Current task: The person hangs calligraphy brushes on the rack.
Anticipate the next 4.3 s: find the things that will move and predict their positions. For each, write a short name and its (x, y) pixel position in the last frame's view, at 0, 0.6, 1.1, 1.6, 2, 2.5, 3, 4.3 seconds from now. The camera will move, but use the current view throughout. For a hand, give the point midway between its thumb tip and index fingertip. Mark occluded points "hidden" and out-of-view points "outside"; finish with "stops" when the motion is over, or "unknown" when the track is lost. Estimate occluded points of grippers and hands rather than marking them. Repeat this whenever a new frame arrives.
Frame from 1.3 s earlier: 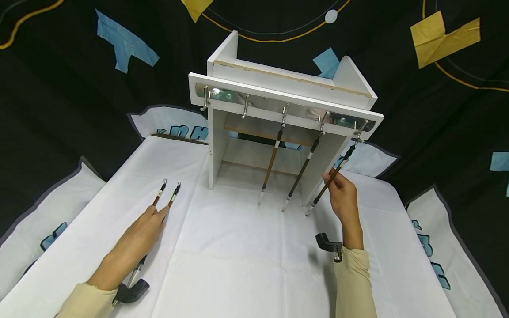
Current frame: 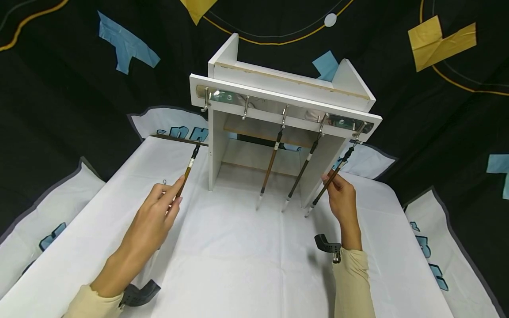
brown calligraphy brush with black ends: (175, 195) (201, 178) (217, 170) (220, 170) (222, 169) (222, 169) (224, 167) (232, 162)
left hand: (177, 189) (198, 176) (211, 176) (215, 175) (216, 174) (217, 174) (220, 173) (225, 165)

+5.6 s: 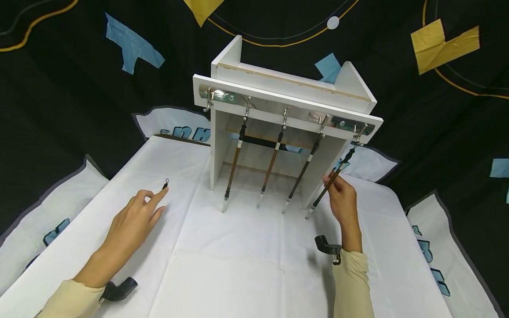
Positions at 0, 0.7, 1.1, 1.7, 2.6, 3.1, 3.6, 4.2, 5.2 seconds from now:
reddish-brown calligraphy brush with black ends: (146, 223) (145, 223) (145, 223) (146, 223) (148, 214) (156, 201) (163, 187) (173, 175) (187, 167)
left hand: (161, 200) (150, 214) (149, 215) (148, 215) (148, 208) (155, 197) (162, 185) (170, 176) (182, 172)

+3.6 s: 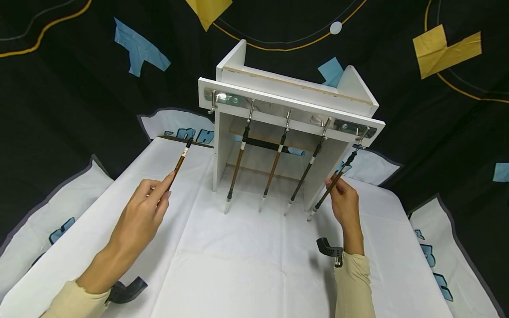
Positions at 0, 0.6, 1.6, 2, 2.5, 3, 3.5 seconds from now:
reddish-brown calligraphy brush with black ends: (168, 186) (179, 174) (192, 167) (196, 164) (205, 161) (209, 160) (211, 160)
left hand: (166, 185) (175, 176) (186, 172) (189, 172) (197, 167) (203, 162) (204, 161)

